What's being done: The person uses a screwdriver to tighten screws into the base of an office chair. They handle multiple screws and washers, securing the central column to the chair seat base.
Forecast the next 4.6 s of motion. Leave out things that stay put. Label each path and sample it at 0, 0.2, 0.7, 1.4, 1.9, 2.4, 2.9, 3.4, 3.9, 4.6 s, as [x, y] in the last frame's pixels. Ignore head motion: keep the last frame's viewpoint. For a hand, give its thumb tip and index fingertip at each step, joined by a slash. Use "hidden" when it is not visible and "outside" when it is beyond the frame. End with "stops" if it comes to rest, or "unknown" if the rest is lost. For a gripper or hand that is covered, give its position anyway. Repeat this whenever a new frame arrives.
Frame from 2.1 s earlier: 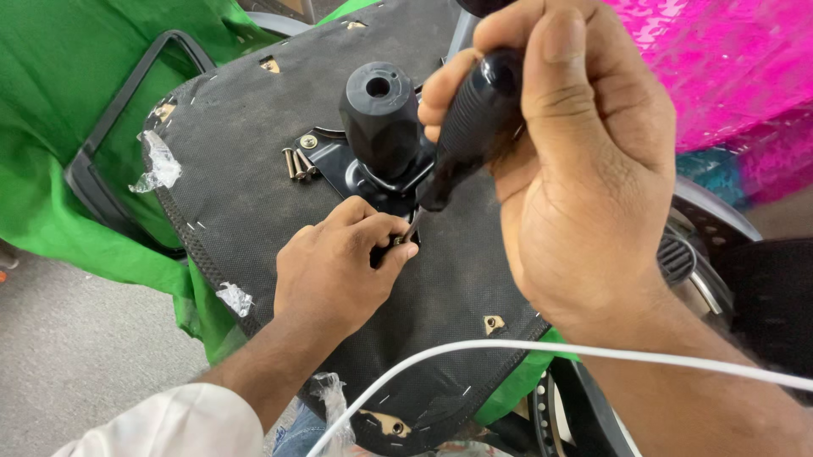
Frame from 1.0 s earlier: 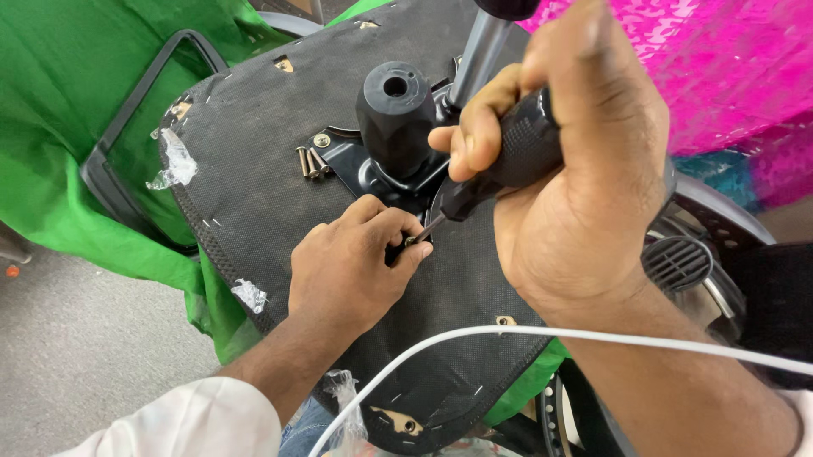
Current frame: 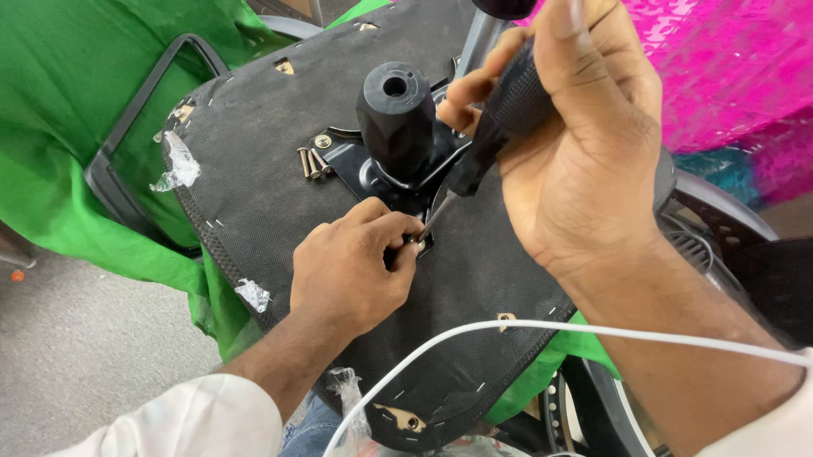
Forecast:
left hand: [411, 248]/[416, 235] [416, 248]/[415, 234] [419, 247]/[408, 238] [415, 253]/[415, 239] [412, 252]/[413, 239] [420, 251]/[413, 239] [424, 253]/[412, 238] [426, 254]/[410, 240] [427, 255]/[411, 244] [410, 256]/[411, 242]
right hand: [579, 27]/[534, 65] outside/[534, 48] [573, 14]/[516, 40] [584, 35]/[493, 73] [568, 61]/[533, 81] [627, 38]/[517, 67] [634, 21]/[506, 63] [590, 14]/[489, 67] [570, 15]/[491, 56] [588, 39]/[521, 88]

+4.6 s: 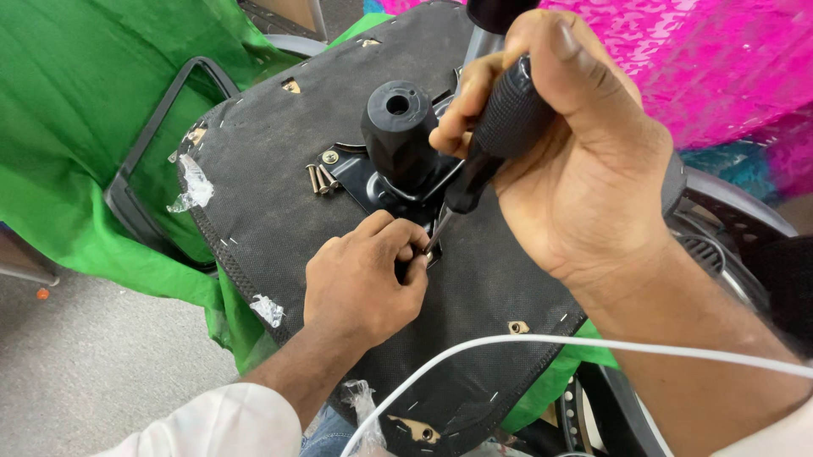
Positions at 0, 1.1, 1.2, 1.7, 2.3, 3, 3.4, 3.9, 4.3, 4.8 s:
black-handled screwdriver: [484, 160] [486, 168] [491, 174] [476, 156] [473, 142] [480, 146] [476, 147] [472, 148] [462, 154] [477, 154]
right hand: [579, 48]/[519, 97] [580, 30]/[494, 95] [602, 31]/[508, 95] [628, 28]/[488, 88] [594, 16]/[481, 59] [578, 40]/[508, 53] [599, 21]/[491, 59] [592, 23]/[489, 58] [538, 41]/[468, 73] [542, 33]/[496, 68]

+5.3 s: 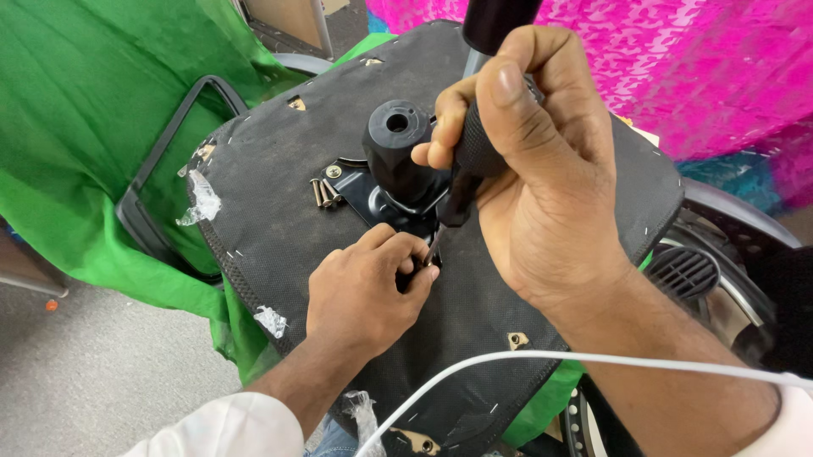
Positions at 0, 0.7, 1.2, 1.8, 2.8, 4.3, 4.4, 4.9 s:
black-handled screwdriver: [469, 176] [452, 172] [464, 175] [457, 177] [481, 171] [447, 171] stops
right hand: [519, 70]/[489, 90] [505, 62]/[471, 87] [528, 63]/[483, 82] [523, 78]/[474, 107] [599, 75]/[517, 90] [545, 37]/[442, 90] [565, 42]/[466, 89] [545, 36]/[448, 83]

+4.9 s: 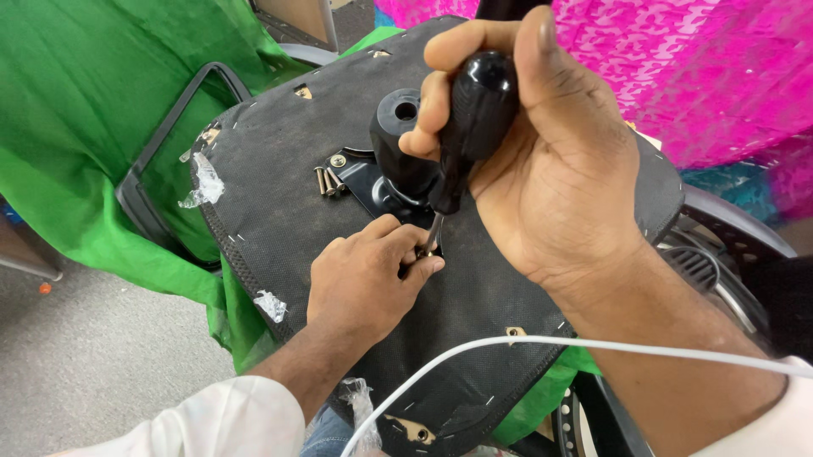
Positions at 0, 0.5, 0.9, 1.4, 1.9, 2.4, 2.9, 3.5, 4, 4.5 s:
right hand: [560, 30]/[460, 75] [549, 36]/[451, 87] [508, 58]/[486, 92] [555, 55]/[480, 87] [547, 57]/[439, 111] [575, 49]/[462, 70] [552, 45]/[459, 67] [572, 24]/[472, 78] [497, 74]/[471, 66] [495, 89]/[486, 61]

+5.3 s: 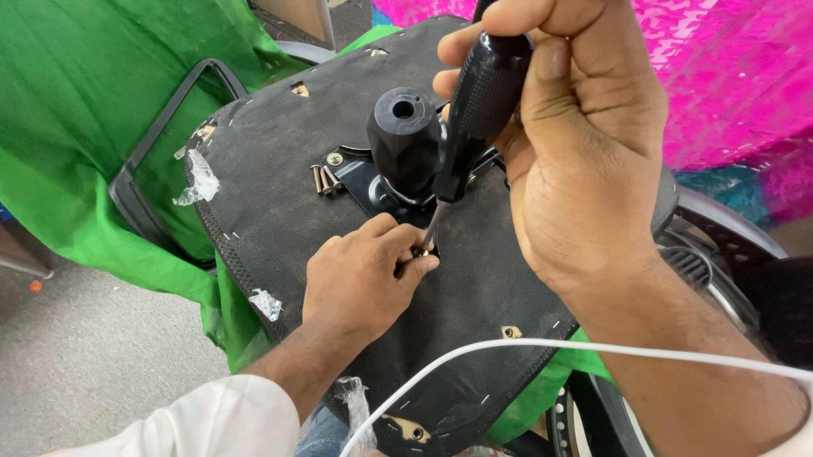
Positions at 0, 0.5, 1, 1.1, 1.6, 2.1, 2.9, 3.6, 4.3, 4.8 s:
black-handled screwdriver: [464, 143] [466, 155] [461, 149] [461, 146] [464, 140] [450, 146] [437, 143] [466, 142] [464, 158] [461, 149]
right hand: [558, 49]/[500, 58] [483, 70]/[516, 57] [552, 51]/[495, 57] [548, 53]/[498, 59] [505, 63]/[506, 45] [478, 77]/[479, 43] [489, 76]/[463, 49] [507, 72]/[497, 23] [504, 115]/[494, 70] [488, 100]/[488, 62]

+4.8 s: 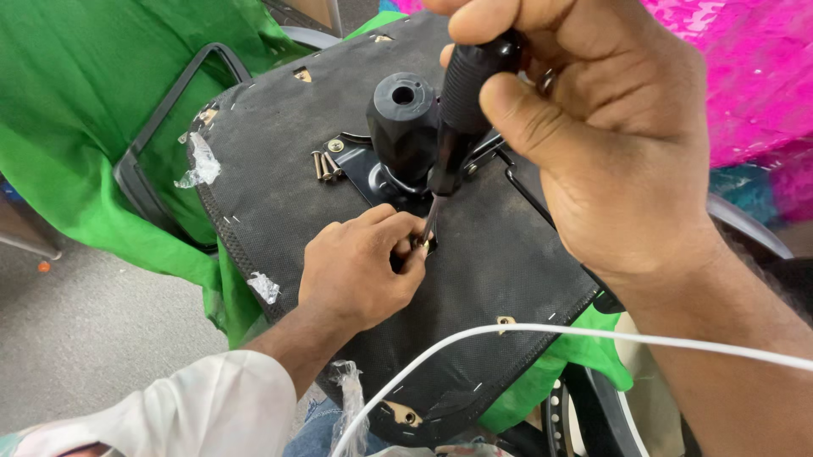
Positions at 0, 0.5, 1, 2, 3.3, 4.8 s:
black-handled screwdriver: [456, 140] [477, 141] [510, 160] [500, 164] [575, 210] [565, 206]
left hand: [421, 254]/[421, 239] [422, 250]/[417, 238] [435, 256]/[400, 251] [433, 263]/[406, 249] [414, 258]/[423, 239] [399, 254]/[412, 238]
right hand: [485, 88]/[486, 47] [521, 97]/[517, 49] [557, 121]/[589, 69] [574, 29]/[525, 52] [693, 57]/[585, 145] [640, 58]/[559, 149]

